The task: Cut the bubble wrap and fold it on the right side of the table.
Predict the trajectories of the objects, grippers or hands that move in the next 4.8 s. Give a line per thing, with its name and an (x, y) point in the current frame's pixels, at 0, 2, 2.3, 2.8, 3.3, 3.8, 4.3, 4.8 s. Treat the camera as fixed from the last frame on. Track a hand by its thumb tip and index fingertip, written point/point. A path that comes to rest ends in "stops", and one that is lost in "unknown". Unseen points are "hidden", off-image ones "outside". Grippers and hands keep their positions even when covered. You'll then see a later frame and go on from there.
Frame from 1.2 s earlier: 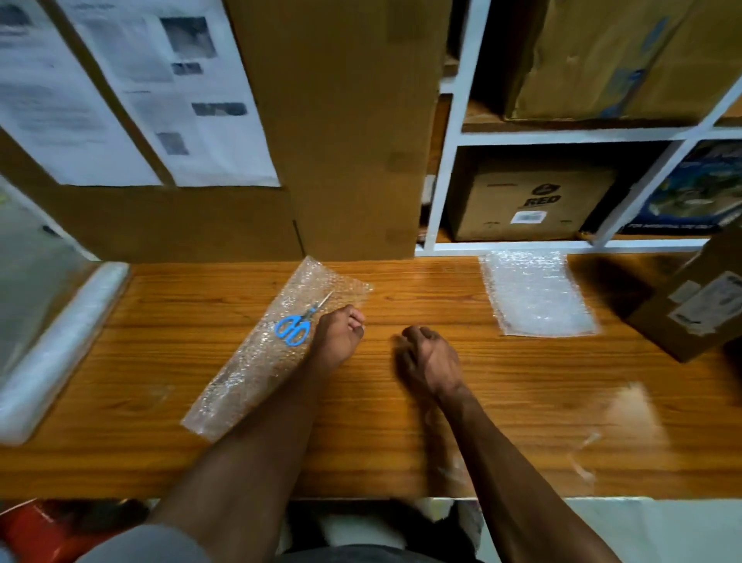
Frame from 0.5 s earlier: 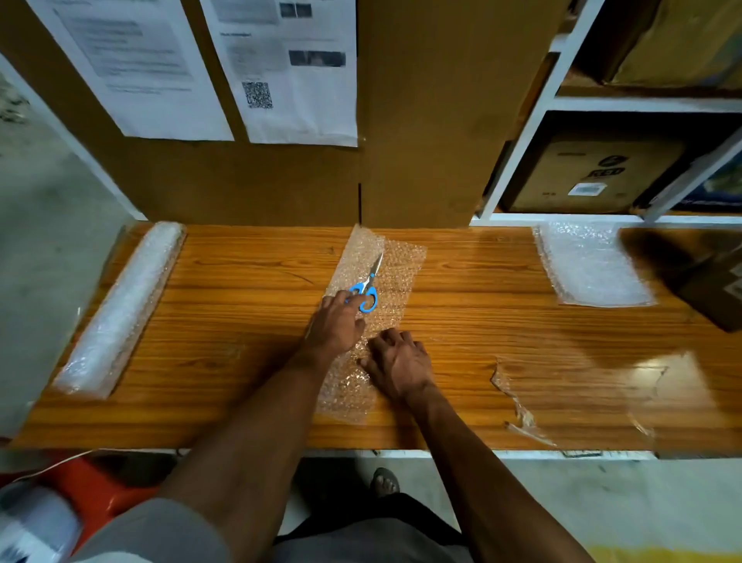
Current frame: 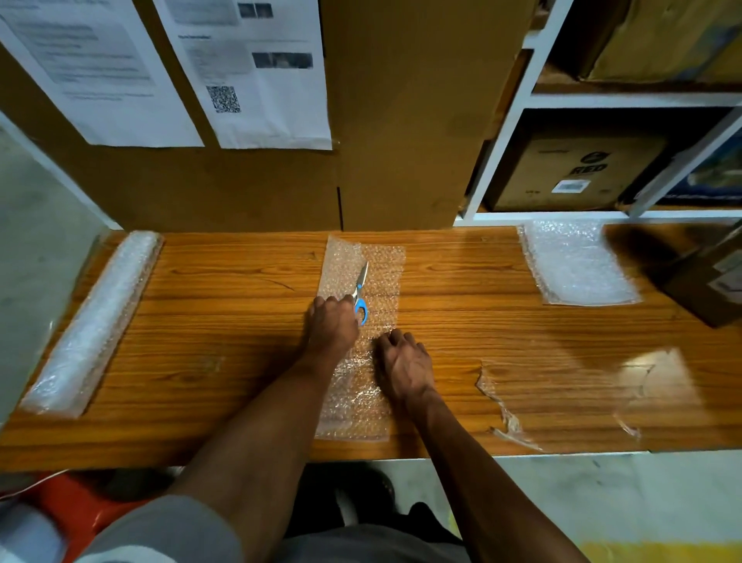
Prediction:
blue-handled scissors: (358, 297) (352, 334) (353, 333) (296, 301) (286, 301) (293, 353) (280, 375) (258, 410)
clear bubble wrap sheet: (362, 339) (349, 357) (350, 357) (354, 335) (346, 338) (336, 348) (335, 354) (336, 358)
left hand: (354, 314)/(348, 308) (344, 362)/(341, 345) (343, 359)/(341, 341) (294, 331)/(290, 323) (289, 320)/(279, 322) (286, 367)/(282, 365) (287, 403)/(283, 398) (266, 431)/(275, 430)
right hand: (379, 361)/(380, 350) (365, 383)/(360, 375) (356, 389)/(346, 362) (353, 383)/(373, 350) (316, 380)/(337, 345) (296, 424)/(319, 399) (285, 460)/(312, 396) (311, 440)/(313, 417)

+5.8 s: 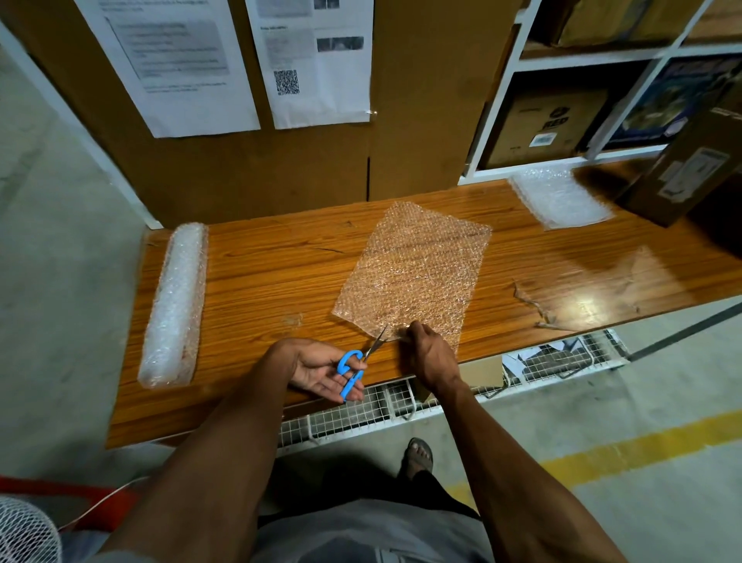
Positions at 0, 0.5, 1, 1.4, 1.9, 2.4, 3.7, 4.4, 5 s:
blue-handled scissors: (362, 359) (358, 360) (371, 348) (367, 346) (370, 346) (367, 343) (380, 336) (396, 326) (402, 323)
clear bubble wrap sheet: (414, 277) (417, 276) (424, 278) (426, 277) (427, 276) (427, 274) (434, 275) (438, 276) (441, 274)
left hand: (364, 366)/(361, 386) (360, 367)/(356, 386) (378, 355)/(368, 374) (376, 352)/(367, 369) (380, 353)/(370, 368) (376, 350)/(365, 365) (387, 345)/(379, 356) (402, 335)/(393, 349) (406, 332)/(400, 343)
right hand: (407, 351)/(408, 338) (408, 330)/(411, 335) (406, 357)/(395, 328) (412, 354)/(397, 324) (414, 352)/(397, 322) (410, 349)/(398, 321) (407, 351)/(394, 324) (409, 354)/(398, 341) (418, 331)/(438, 306)

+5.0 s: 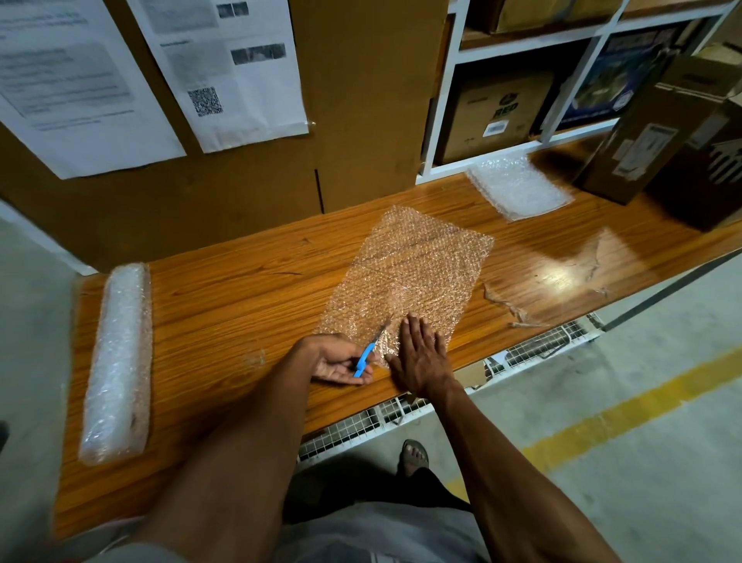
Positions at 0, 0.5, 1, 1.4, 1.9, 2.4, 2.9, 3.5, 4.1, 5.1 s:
blue-handled scissors: (370, 348) (375, 343) (382, 333) (386, 325) (389, 318) (394, 311) (397, 309) (402, 303) (406, 298) (415, 288)
clear bubble wrap sheet: (406, 288) (406, 286) (406, 286) (408, 285) (412, 287) (411, 290) (411, 294) (410, 296) (411, 299) (420, 310)
left hand: (376, 358)/(371, 370) (379, 354)/(377, 364) (383, 349)/(384, 355) (383, 336)/(390, 339) (387, 332)/(390, 337) (397, 324)/(394, 331) (399, 315)/(395, 326) (405, 312)/(402, 322) (408, 309)/(409, 316) (426, 292)/(414, 308)
right hand: (389, 352)/(407, 321) (387, 352)/(409, 319) (386, 353)/(411, 315) (381, 358)/(409, 312) (385, 368)/(411, 303) (387, 352)/(409, 302) (395, 357)/(413, 297) (398, 361)/(417, 295) (410, 338)/(426, 285) (424, 333)/(429, 279)

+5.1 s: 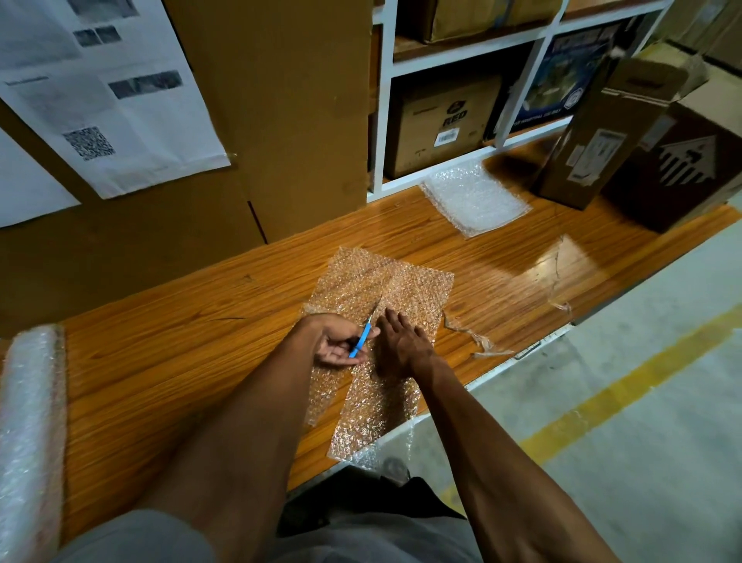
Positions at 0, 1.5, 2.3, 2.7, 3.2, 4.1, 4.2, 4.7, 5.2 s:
blue-handled scissors: (366, 330) (378, 311) (382, 302) (381, 296) (381, 301) (385, 288) (383, 291) (390, 284) (343, 266)
clear bubble wrap sheet: (377, 348) (393, 361) (394, 359) (393, 359) (398, 361) stops
left hand: (378, 334)/(367, 352) (389, 317)/(379, 337) (392, 305)/(383, 327) (390, 307)/(386, 313) (389, 307)/(386, 322) (396, 297)/(386, 309) (393, 300)/(385, 310) (399, 289)/(391, 300) (348, 283)/(348, 282)
right hand: (382, 374)/(384, 312) (394, 334)/(393, 304) (389, 346)/(397, 298) (390, 345)/(398, 297) (392, 315)/(397, 278) (395, 313)/(412, 276) (396, 313)/(411, 276) (396, 312)/(411, 275) (413, 314)/(412, 270)

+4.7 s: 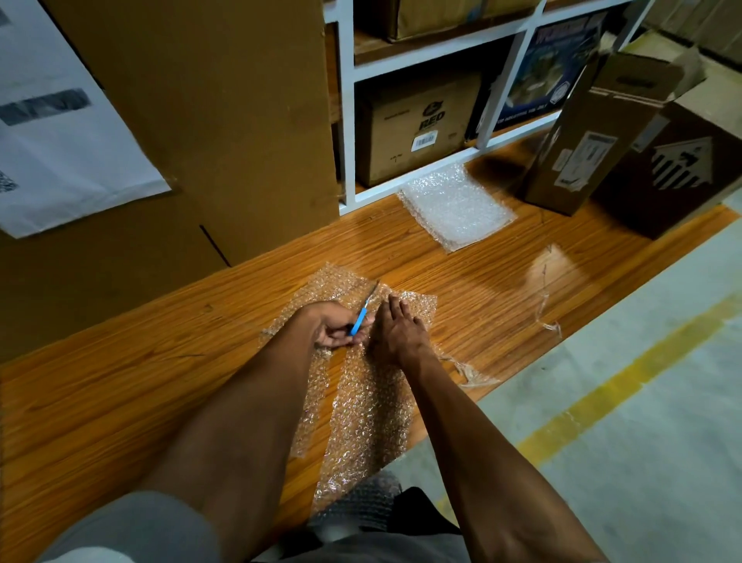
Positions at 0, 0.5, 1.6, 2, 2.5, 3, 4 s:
blue-handled scissors: (364, 311) (313, 291) (245, 375) (250, 352) (236, 392) stops
clear bubble wrap sheet: (373, 392) (376, 390) (379, 393) (379, 397) (378, 392) (387, 385) (342, 353)
left hand: (372, 318)/(365, 331) (317, 312)/(318, 309) (215, 397)/(207, 393) (247, 379)/(249, 375) (351, 385)/(359, 362) (359, 365)/(367, 362) (322, 295)/(321, 295)
right hand: (372, 341)/(388, 298) (390, 341)/(388, 293) (322, 400)/(342, 356) (352, 402)/(371, 362) (409, 402)/(412, 368) (400, 375)/(408, 373) (369, 353)/(372, 347)

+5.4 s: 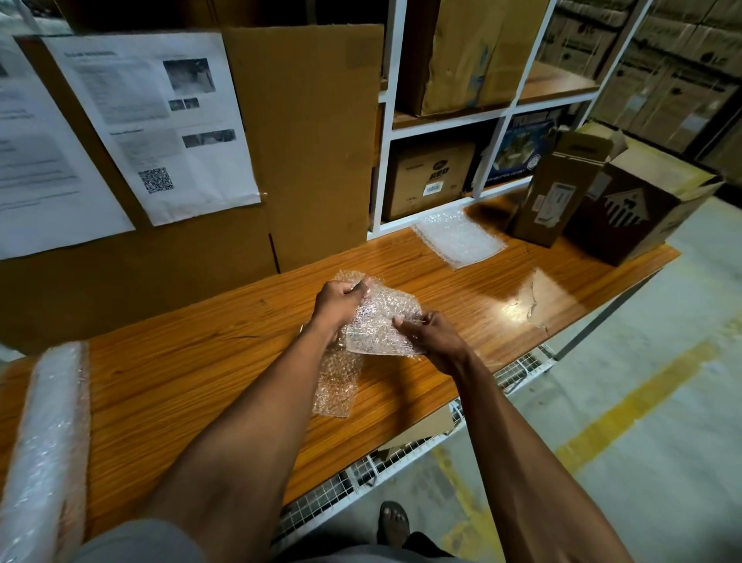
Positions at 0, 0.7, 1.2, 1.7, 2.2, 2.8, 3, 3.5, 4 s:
clear bubble wrap sheet: (381, 322) (383, 318) (389, 313) (420, 258) (461, 234) stops
left hand: (371, 278)/(364, 300) (376, 315)/(370, 312) (379, 277)/(370, 273) (414, 220)/(411, 221) (436, 202)/(433, 203) (445, 204)/(445, 203) (442, 207)/(443, 207) (440, 206)/(437, 201) (449, 225)/(446, 215)
right hand: (390, 322)/(401, 335) (407, 297)/(402, 296) (405, 299)/(401, 289) (435, 259)/(430, 254) (480, 241)/(482, 238) (487, 236)/(492, 232) (485, 234)/(491, 233) (482, 228)/(490, 222) (468, 236)/(465, 228)

